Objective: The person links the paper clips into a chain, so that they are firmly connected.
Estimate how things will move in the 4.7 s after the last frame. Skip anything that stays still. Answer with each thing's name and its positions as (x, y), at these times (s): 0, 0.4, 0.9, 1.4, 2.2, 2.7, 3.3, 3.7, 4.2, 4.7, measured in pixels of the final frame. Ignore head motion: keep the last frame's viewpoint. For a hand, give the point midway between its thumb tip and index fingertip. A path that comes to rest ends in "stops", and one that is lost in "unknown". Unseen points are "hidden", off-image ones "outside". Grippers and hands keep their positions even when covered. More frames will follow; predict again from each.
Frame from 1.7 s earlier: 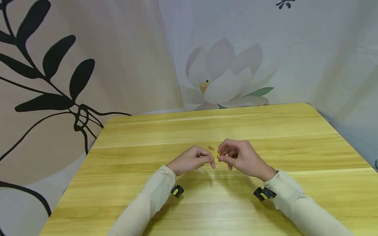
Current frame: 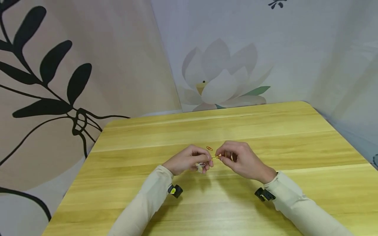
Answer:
right hand: (214, 157) (211, 157) (211, 157) (216, 152) (235, 152) (238, 156) stops

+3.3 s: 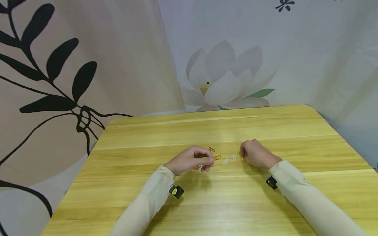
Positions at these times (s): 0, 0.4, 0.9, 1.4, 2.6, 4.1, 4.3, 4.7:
yellow paper clip: (242, 159) (242, 159) (243, 159) (243, 158) (234, 154) (221, 156) stops
right hand: (242, 157) (242, 158) (241, 159) (240, 157) (228, 154) (220, 156) stops

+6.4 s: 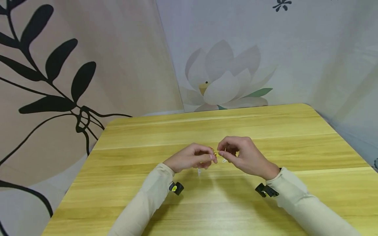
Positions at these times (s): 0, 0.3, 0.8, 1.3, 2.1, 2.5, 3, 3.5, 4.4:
white paper clip: (233, 157) (233, 157) (233, 157) (233, 157) (233, 158) (233, 158) (231, 156) (226, 154) (220, 154)
right hand: (216, 153) (216, 154) (221, 148) (233, 155) (232, 158) (233, 157) (229, 156) (222, 155) (216, 155)

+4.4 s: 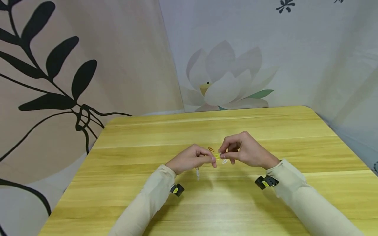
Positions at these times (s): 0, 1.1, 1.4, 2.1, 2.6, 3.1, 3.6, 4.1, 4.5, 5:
white paper clip: (225, 161) (225, 161) (225, 161) (225, 161) (225, 161) (225, 161) (224, 158) (223, 159) (221, 158) (222, 153)
right hand: (217, 156) (215, 156) (215, 153) (218, 153) (220, 157) (222, 163) (222, 159) (219, 160) (217, 160) (218, 154)

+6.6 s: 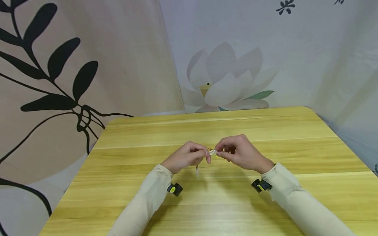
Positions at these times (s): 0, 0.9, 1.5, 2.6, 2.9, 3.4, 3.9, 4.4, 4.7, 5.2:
white paper clip: (216, 152) (213, 150) (212, 151) (213, 152) (213, 153) (212, 153) (211, 151) (210, 155) stops
left hand: (205, 158) (206, 155) (205, 156) (205, 157) (205, 158) (205, 158) (204, 158) (200, 160) stops

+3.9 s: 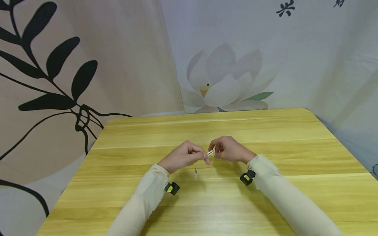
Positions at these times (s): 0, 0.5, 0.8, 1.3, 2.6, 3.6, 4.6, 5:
paper clip chain: (196, 169) (196, 169) (197, 168) (198, 168) (198, 168) (198, 162) (186, 164) (190, 167)
yellow paper clip: (215, 153) (216, 153) (215, 153) (214, 154) (214, 151) (202, 142) (202, 144) (204, 147)
left hand: (204, 158) (200, 161) (194, 159) (197, 160) (201, 156) (200, 148) (196, 149) (198, 152)
right hand: (209, 154) (212, 152) (212, 152) (210, 153) (208, 157) (199, 176) (212, 162) (209, 151)

